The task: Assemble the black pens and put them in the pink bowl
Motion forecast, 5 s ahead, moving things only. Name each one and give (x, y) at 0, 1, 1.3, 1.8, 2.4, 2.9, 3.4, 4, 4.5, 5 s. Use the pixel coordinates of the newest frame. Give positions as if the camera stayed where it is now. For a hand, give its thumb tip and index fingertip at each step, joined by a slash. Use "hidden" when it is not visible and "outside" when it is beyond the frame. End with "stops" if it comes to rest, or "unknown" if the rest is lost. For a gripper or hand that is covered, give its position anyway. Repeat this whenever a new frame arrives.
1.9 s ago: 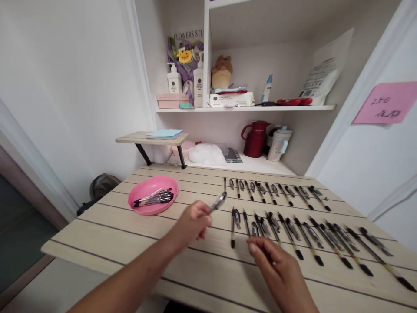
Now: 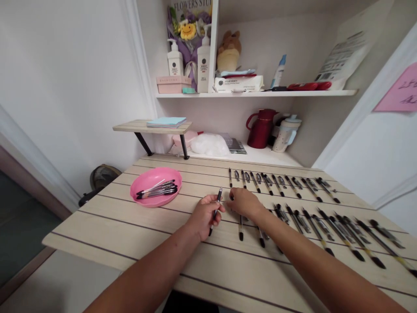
black gel pen: (216, 211) (223, 215) (222, 218) (221, 219) (224, 220) (223, 221) (224, 221) (223, 217) (218, 214) (217, 214)
left hand: (222, 205)/(221, 200) (230, 209)/(228, 207) (230, 208)/(229, 209) (230, 208)/(228, 210) (231, 210)/(231, 212) (230, 210)/(231, 205) (233, 213)/(232, 205) (230, 211)/(229, 200) (226, 204)/(225, 195) (224, 204)/(224, 199)
right hand: (229, 203)/(231, 200) (239, 195)/(242, 206) (231, 193)/(231, 197) (227, 193)/(231, 203) (234, 190)/(233, 188) (230, 196)/(231, 196) (233, 188)/(236, 189) (241, 184)/(245, 184) (239, 210)/(237, 205) (239, 219)/(234, 222)

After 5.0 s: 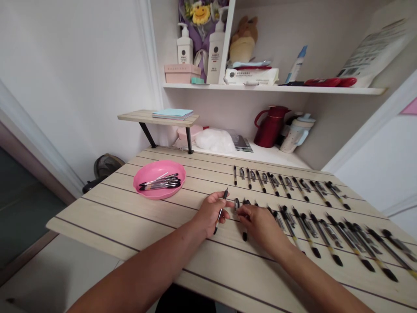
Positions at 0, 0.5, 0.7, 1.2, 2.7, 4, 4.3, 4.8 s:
black gel pen: (221, 211) (222, 214) (221, 213) (224, 214) (246, 224) stops
black gel pen: hidden hidden hidden hidden hidden (197, 172) (244, 204) (243, 209)
clear pen cap: hidden hidden hidden hidden hidden (205, 162) (251, 197) (261, 191)
left hand: (228, 202)/(228, 196) (230, 204)/(231, 199) (229, 204)/(228, 197) (228, 205)/(229, 202) (226, 199)/(225, 202) (199, 179)/(201, 183) (251, 206)/(250, 214) (254, 205)/(261, 206)
right hand: (243, 217)/(238, 220) (238, 215)/(236, 221) (241, 216)/(240, 220) (260, 211)/(257, 215) (302, 227)/(298, 228) (279, 223)/(271, 223) (253, 185)/(254, 197) (270, 182)/(263, 178)

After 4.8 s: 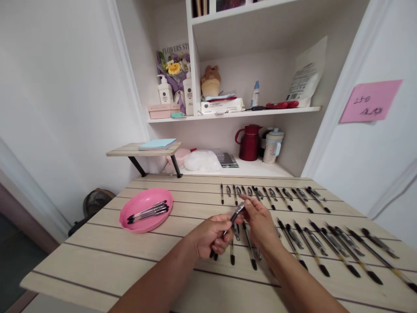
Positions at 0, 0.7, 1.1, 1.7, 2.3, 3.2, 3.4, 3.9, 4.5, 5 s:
black gel pen: (226, 231) (225, 230) (224, 233) (224, 237) (224, 236) (224, 237) (223, 233) (208, 211) (212, 186) (207, 185)
clear pen cap: (239, 210) hidden hidden hidden hidden (253, 222) (241, 221) (220, 201) (219, 194) (218, 190)
left hand: (233, 225)/(241, 225) (230, 227)/(236, 226) (231, 227)/(234, 230) (232, 228)/(235, 230) (231, 230)/(235, 231) (232, 229)/(236, 231) (237, 224)/(234, 230) (221, 204)/(217, 209) (218, 187)/(216, 189) (213, 185)/(212, 188)
right hand: (245, 199)/(242, 196) (232, 207)/(235, 217) (231, 210)/(235, 219) (234, 209)/(233, 216) (233, 209)/(233, 216) (243, 202)/(243, 207) (237, 202)/(237, 208) (230, 190)/(232, 193) (236, 192)/(237, 192) (232, 192)/(233, 193)

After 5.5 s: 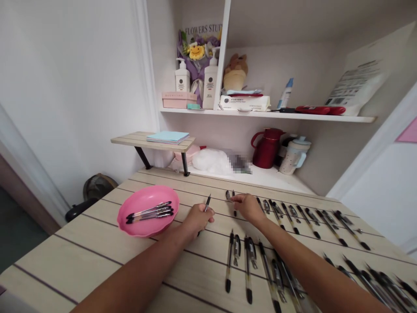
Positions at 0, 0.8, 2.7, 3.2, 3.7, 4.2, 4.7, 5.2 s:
black gel pen: (204, 214) (207, 212) (223, 198) stops
black gel pen: hidden hidden hidden hidden hidden hidden (153, 211) (180, 215)
clear pen cap: hidden hidden hidden hidden hidden hidden (165, 204) (195, 200)
left hand: (214, 212)/(214, 214) (215, 214)/(216, 215) (226, 197)/(223, 194) (226, 197)/(225, 194) (214, 184)/(211, 186) (155, 211)/(157, 201) (151, 218)/(152, 216) (187, 218)/(184, 215)

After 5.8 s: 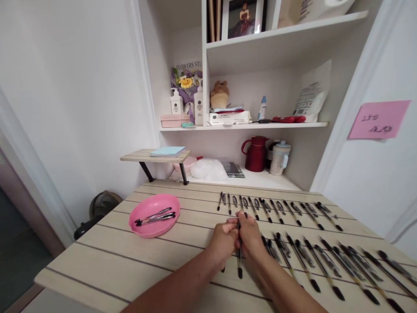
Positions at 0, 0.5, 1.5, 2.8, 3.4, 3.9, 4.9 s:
black gel pen: (233, 231) (235, 234) (229, 235) (229, 235) (229, 235) (230, 237) (211, 201)
clear pen cap: (238, 223) hidden hidden hidden (252, 217) (259, 214) (257, 216)
left hand: (242, 231)/(247, 231) (241, 233)/(248, 239) (239, 230)/(241, 226) (237, 229)/(240, 230) (238, 228)/(241, 226) (238, 230)/(242, 228) (214, 194)/(210, 194)
right hand: (239, 210)/(236, 215) (240, 211)/(237, 220) (240, 210)/(242, 218) (240, 211)/(239, 219) (240, 212)/(240, 215) (248, 209)/(246, 209) (246, 209)/(246, 212)

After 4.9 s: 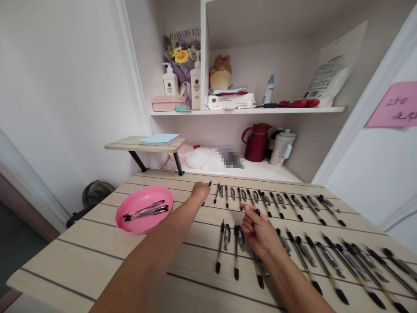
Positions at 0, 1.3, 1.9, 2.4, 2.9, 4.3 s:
black gel pen: (207, 193) (191, 218) (186, 211) stops
clear pen cap: (257, 213) (223, 180) (201, 196) hidden hidden (211, 189)
left hand: (210, 186)/(206, 186) (197, 209)/(195, 209) (197, 201)/(195, 203) stops
right hand: (245, 206)/(245, 208) (213, 185)/(216, 185) (195, 205)/(195, 203) (204, 184)/(206, 191) (208, 184)/(211, 184) (218, 192)/(219, 196)

